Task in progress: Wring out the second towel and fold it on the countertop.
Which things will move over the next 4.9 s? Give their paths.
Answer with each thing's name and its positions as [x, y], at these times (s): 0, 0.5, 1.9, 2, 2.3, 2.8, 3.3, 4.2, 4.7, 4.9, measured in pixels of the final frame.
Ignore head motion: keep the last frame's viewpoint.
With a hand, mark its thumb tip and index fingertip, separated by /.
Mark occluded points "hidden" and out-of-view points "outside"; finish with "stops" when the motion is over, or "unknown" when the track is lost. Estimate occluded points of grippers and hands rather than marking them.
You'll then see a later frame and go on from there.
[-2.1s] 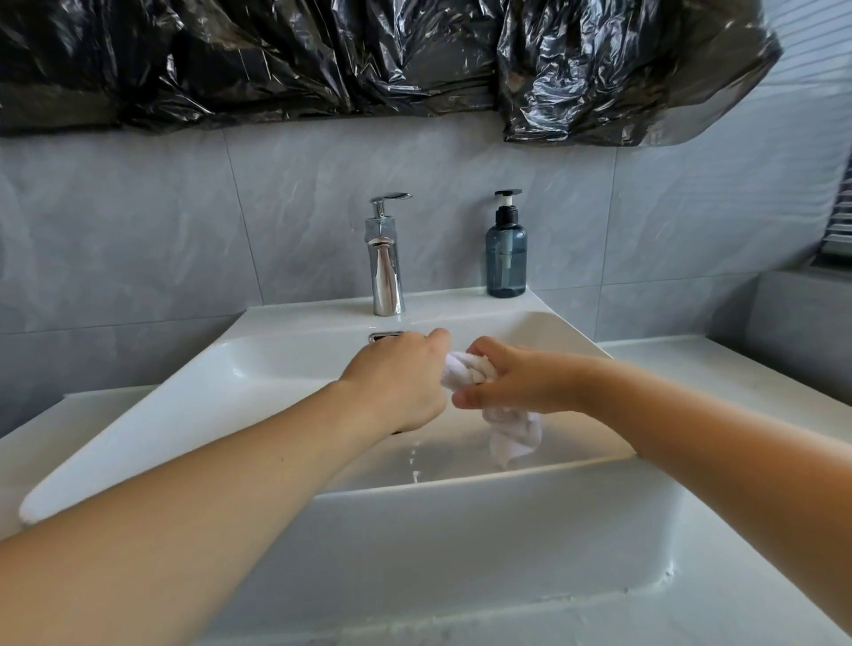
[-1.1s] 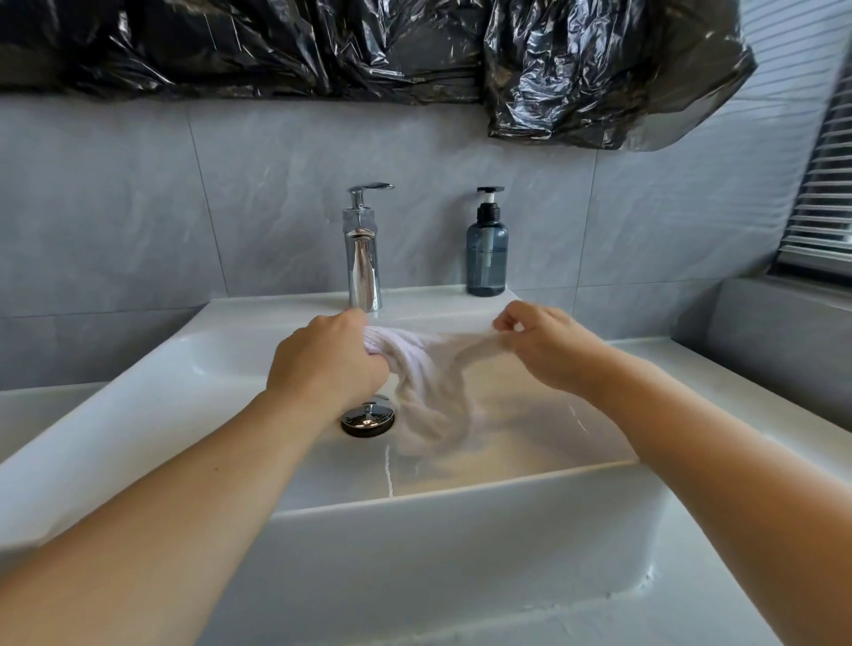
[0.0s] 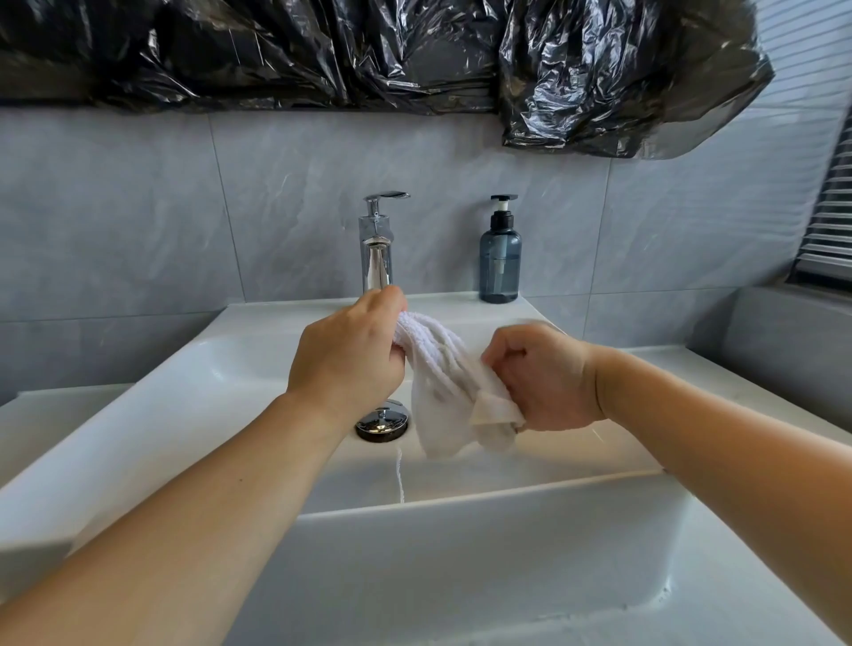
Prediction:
white towel with orange hotel logo: [437, 362] [439, 352] [444, 360] [447, 351] [446, 362] [454, 407] [454, 385] [450, 378] [448, 376] [425, 370]
left hand: [385, 335]/[390, 318] [393, 341]/[400, 321] [406, 351]/[412, 331] [403, 346]/[410, 326] [414, 347]/[410, 335] [471, 459]/[427, 438] [423, 369]/[421, 363] [473, 432]/[435, 414] [467, 435]/[438, 410] [441, 418]/[427, 408]
right hand: [481, 363]/[443, 396] [457, 397]/[456, 379] [472, 411]/[468, 409] [473, 412]/[453, 401] [454, 413]/[460, 403] [477, 389]/[475, 373] [480, 434]/[498, 424] [473, 364]/[473, 344] [477, 355]/[478, 343] [479, 337]/[480, 318]

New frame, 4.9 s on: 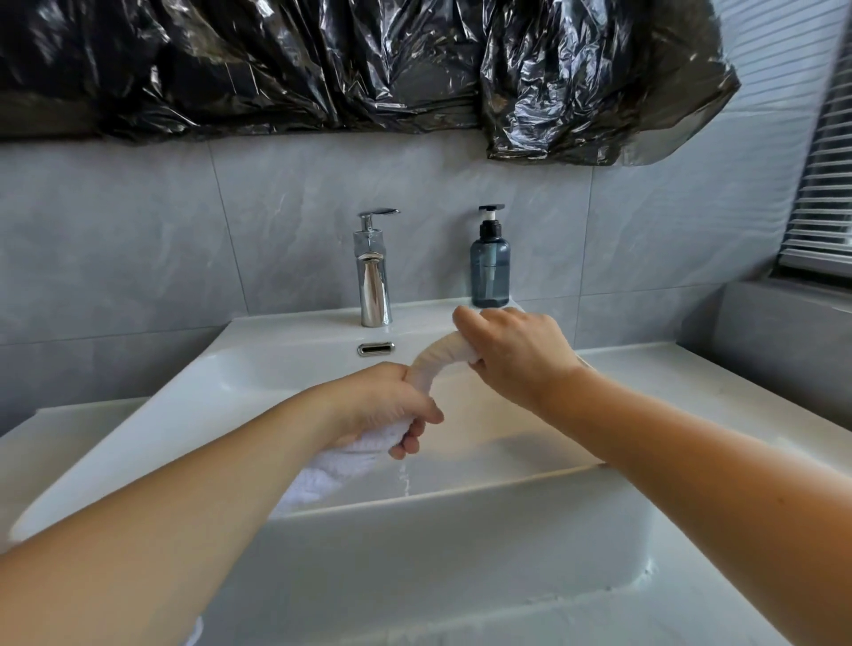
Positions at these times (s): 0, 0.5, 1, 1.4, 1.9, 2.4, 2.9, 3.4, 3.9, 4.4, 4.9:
white towel with orange hotel logo: [419, 376] [349, 377] [349, 337] [361, 348] [329, 441] [309, 365] [59, 236] outside outside outside outside
left hand: [435, 420]/[422, 411] [335, 373]/[339, 343] [292, 334]/[321, 295] [335, 347]/[327, 352] [391, 421]/[362, 410] [329, 398]/[309, 392] [54, 208]/[34, 206] outside outside outside outside
right hand: [469, 343]/[469, 325] [408, 413]/[422, 433] [412, 430]/[386, 423] [383, 350]/[400, 347] [412, 360]/[415, 346] [398, 359]/[413, 353] [128, 310]/[166, 325] outside outside outside [86, 238]/[75, 253]

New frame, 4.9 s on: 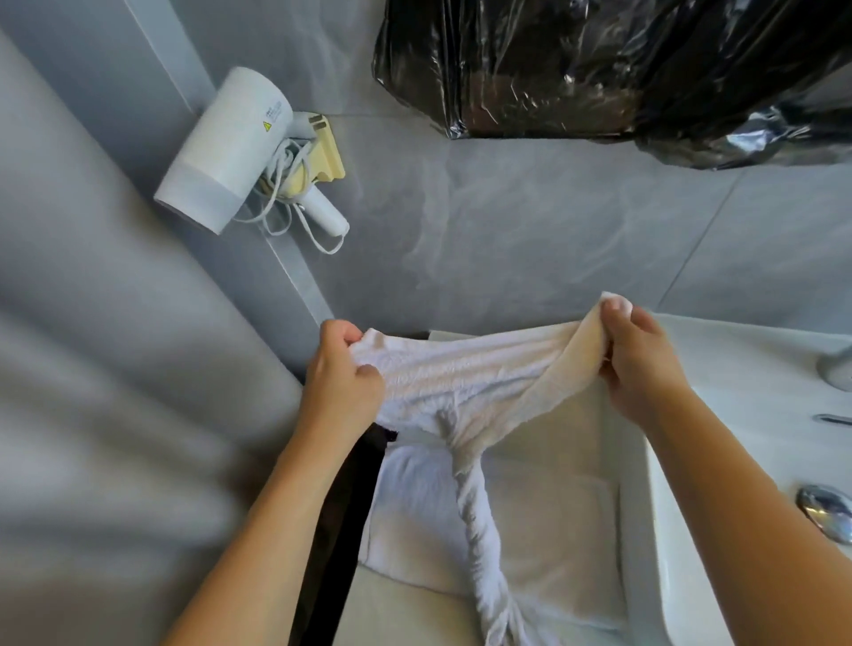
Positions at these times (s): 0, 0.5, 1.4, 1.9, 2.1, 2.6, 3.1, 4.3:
white towel with orange hotel logo: [466, 446] [477, 454] [491, 421] [487, 415] [489, 411] [481, 406] [482, 396] [488, 398]
left hand: [353, 364]/[359, 336] [472, 442]/[468, 445] [422, 382]/[421, 376] [459, 409]/[463, 403] [441, 404]/[440, 396] [434, 420]/[435, 419] [385, 399]/[384, 398] [477, 422]/[480, 429]
right hand: [604, 298]/[589, 311] [495, 396]/[504, 434] [574, 391]/[585, 398] [486, 397]/[492, 410] [499, 392]/[494, 403] [493, 386]/[501, 415] [563, 389]/[567, 383] [508, 395]/[505, 399]

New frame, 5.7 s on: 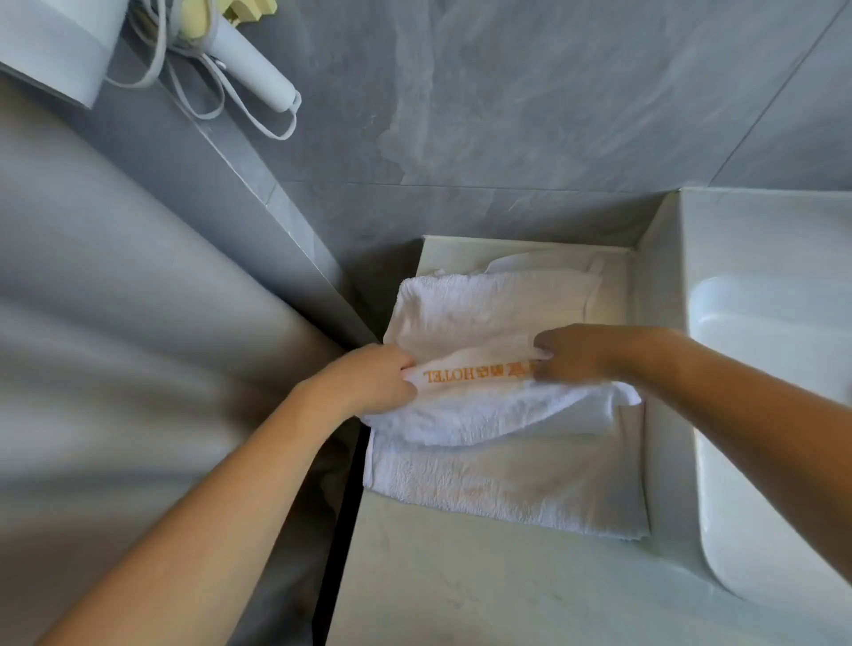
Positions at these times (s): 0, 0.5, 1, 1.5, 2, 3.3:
white towel with orange hotel logo: [486, 360] [500, 344] [497, 333] [497, 340] [475, 289] [503, 370]
left hand: [408, 387]/[403, 395] [444, 281]/[445, 290] [427, 277]/[419, 285] [368, 322]/[398, 333] [262, 234]/[279, 185] [394, 348]/[391, 367]
right hand: [530, 365]/[539, 362] [553, 274]/[561, 262] [560, 270]/[565, 278] [608, 282]/[632, 292] [682, 220]/[651, 200] [630, 369]/[614, 356]

